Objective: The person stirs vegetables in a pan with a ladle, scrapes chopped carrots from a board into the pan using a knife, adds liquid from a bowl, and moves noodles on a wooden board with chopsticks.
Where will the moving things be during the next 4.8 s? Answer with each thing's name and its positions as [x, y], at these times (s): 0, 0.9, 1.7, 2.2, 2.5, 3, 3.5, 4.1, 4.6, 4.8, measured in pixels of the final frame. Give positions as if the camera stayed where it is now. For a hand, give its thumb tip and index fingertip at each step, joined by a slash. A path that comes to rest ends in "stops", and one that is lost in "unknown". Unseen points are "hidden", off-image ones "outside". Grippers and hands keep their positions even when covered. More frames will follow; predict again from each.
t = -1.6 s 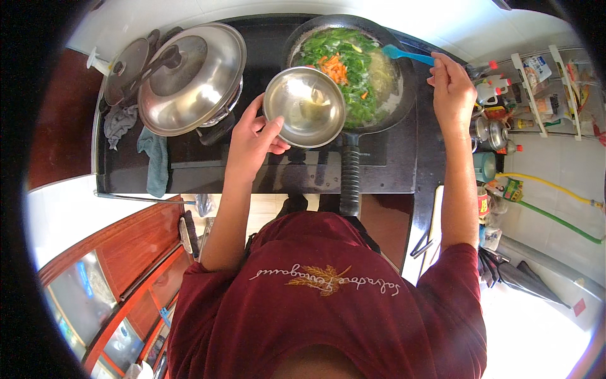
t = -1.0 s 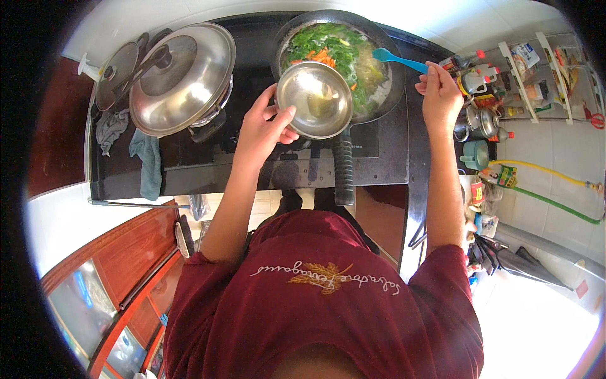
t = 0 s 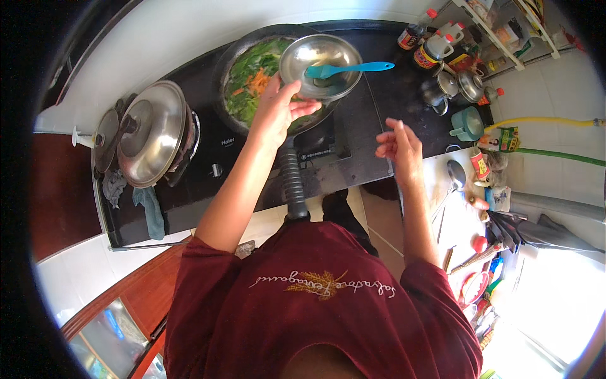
small steel bowl: [321, 67] [376, 36] [384, 39] [384, 39] [384, 39] [384, 39] hidden hidden hidden hidden
blue silicone brush: [349, 69] [388, 31] [393, 36] [393, 36] [393, 36] hidden hidden hidden hidden hidden
left hand: [299, 80]/[299, 70] [369, 38]/[363, 46] [420, 230]/[425, 236] [396, 339]/[415, 327] [391, 302]/[396, 292] [350, 313]/[348, 306] [416, 336]/[421, 333] outside outside outside
right hand: [399, 124]/[387, 123] [406, 181]/[398, 180] [427, 256]/[428, 234] [423, 282]/[415, 262] [404, 313]/[395, 298] [419, 330]/[415, 329] [423, 337]/[418, 336] outside outside outside

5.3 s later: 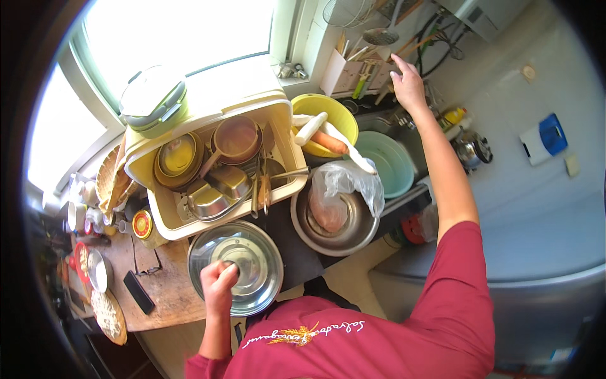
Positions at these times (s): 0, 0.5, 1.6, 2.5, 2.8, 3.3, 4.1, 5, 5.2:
pair of wooden chopsticks: hidden [362, 51] outside [122, 323] [125, 318] [125, 318] [102, 363] hidden hidden
round bamboo tray: [109, 316] [109, 316] [109, 316] [109, 316] [111, 313] [110, 317] [112, 363] hidden hidden
pile of raw noodles: [106, 315] [106, 315] [106, 315] [106, 315] [108, 313] [107, 316] [110, 364] hidden hidden
left hand: [233, 268]/[222, 283] [255, 294]/[256, 314] outside [134, 352]/[135, 347] [131, 339]/[130, 332] [131, 344]/[130, 335] [135, 374]/[130, 370] outside outside
right hand: [393, 73]/[393, 57] [367, 45]/[365, 42] outside [107, 298]/[112, 305] [114, 296]/[118, 303] [117, 298]/[118, 305] [94, 355]/[96, 354] unknown

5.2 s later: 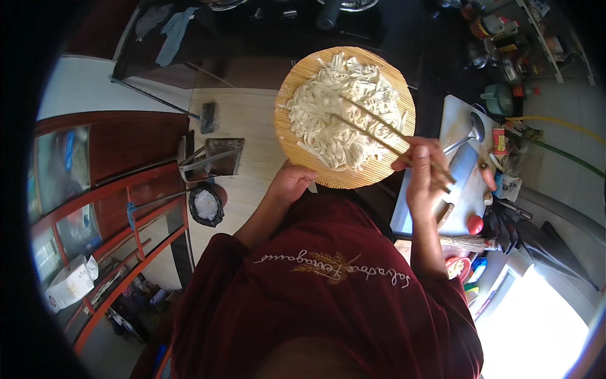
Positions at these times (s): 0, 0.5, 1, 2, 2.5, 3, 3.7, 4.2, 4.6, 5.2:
pair of wooden chopsticks: [394, 147] [457, 150] [452, 152] [439, 150] [436, 156] [438, 157] [439, 160] [434, 147] [449, 146] [446, 144]
round bamboo tray: [345, 117] [393, 117] [399, 115] [393, 110] [396, 113] [394, 113] [393, 114] [389, 117] [396, 112] [395, 104]
pile of raw noodles: [344, 112] [393, 110] [402, 110] [395, 103] [399, 106] [397, 108] [397, 109] [392, 112] [399, 107] [397, 98]
left hand: [312, 171]/[317, 147] [350, 156]/[359, 136] [352, 147]/[362, 130] [347, 141]/[357, 127] [350, 145]/[360, 131] [350, 146]/[360, 132] [349, 145]/[358, 132] [343, 152]/[356, 137] [353, 147]/[365, 132] [351, 144]/[364, 126]
right hand: [418, 146]/[406, 143] [491, 159]/[477, 151] [479, 167]/[465, 159] [468, 167]/[456, 157] [464, 166]/[451, 158] [466, 166]/[453, 158] [469, 161]/[456, 157] [463, 158]/[454, 154] [473, 153]/[463, 149] [476, 152]/[466, 144]

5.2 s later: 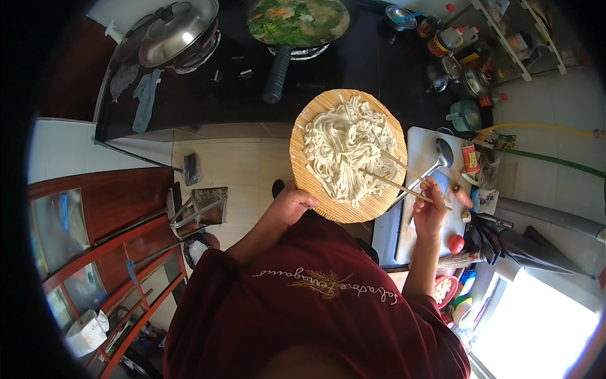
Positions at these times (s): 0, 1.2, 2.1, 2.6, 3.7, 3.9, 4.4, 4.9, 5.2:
pair of wooden chopsticks: [407, 183] [439, 191] [425, 188] [429, 184] [401, 190] [421, 191] [406, 194] [404, 197] [413, 197]
right hand: [439, 186]/[428, 179] [480, 196]/[467, 188] [460, 188]/[448, 187] [462, 188]/[449, 185] [447, 190]/[435, 189] [461, 194]/[449, 190] [446, 198]/[431, 193] [436, 197]/[422, 193] [447, 201]/[434, 196]

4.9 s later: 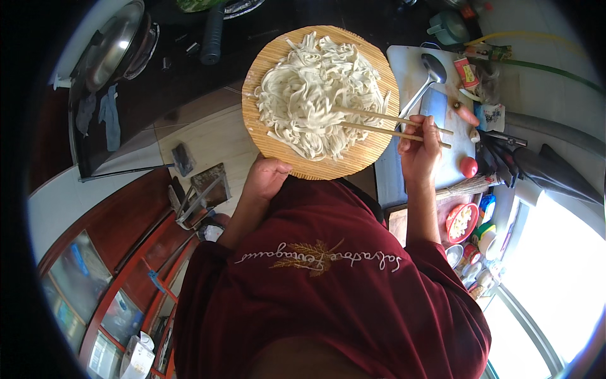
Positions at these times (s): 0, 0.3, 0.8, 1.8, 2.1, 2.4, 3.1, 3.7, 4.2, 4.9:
pair of wooden chopsticks: [392, 126] [404, 125] [388, 140] [398, 135] [385, 128] [391, 128] [422, 123] [418, 106] [386, 119] [380, 114]
left hand: [284, 166]/[286, 132] [286, 167]/[287, 133] [283, 168]/[286, 135] [282, 167]/[287, 137] [283, 169]/[289, 138] [285, 169]/[291, 137] [294, 162]/[302, 138] [297, 164]/[305, 138] [293, 166]/[301, 142] [293, 166]/[300, 143]
right hand: [432, 120]/[413, 118] [447, 123]/[429, 119] [430, 132]/[412, 131] [436, 137]/[420, 130] [420, 122]/[404, 118] [424, 116]/[409, 118] [469, 118]/[452, 115] [479, 103]/[460, 97] [429, 111]/[412, 105] [423, 106]/[406, 101]

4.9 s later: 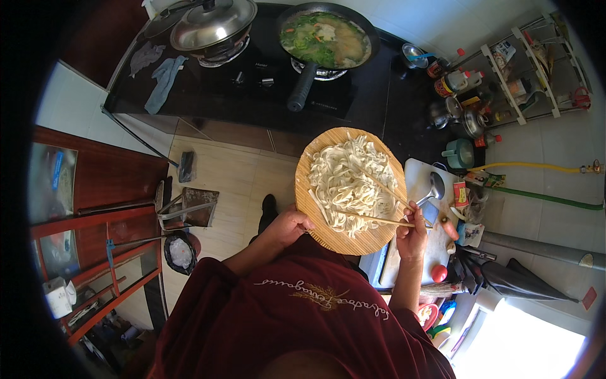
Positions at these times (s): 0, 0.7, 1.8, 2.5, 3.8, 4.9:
pair of wooden chopsticks: [388, 208] [385, 206] [392, 208] [399, 214] [406, 214] [405, 213]

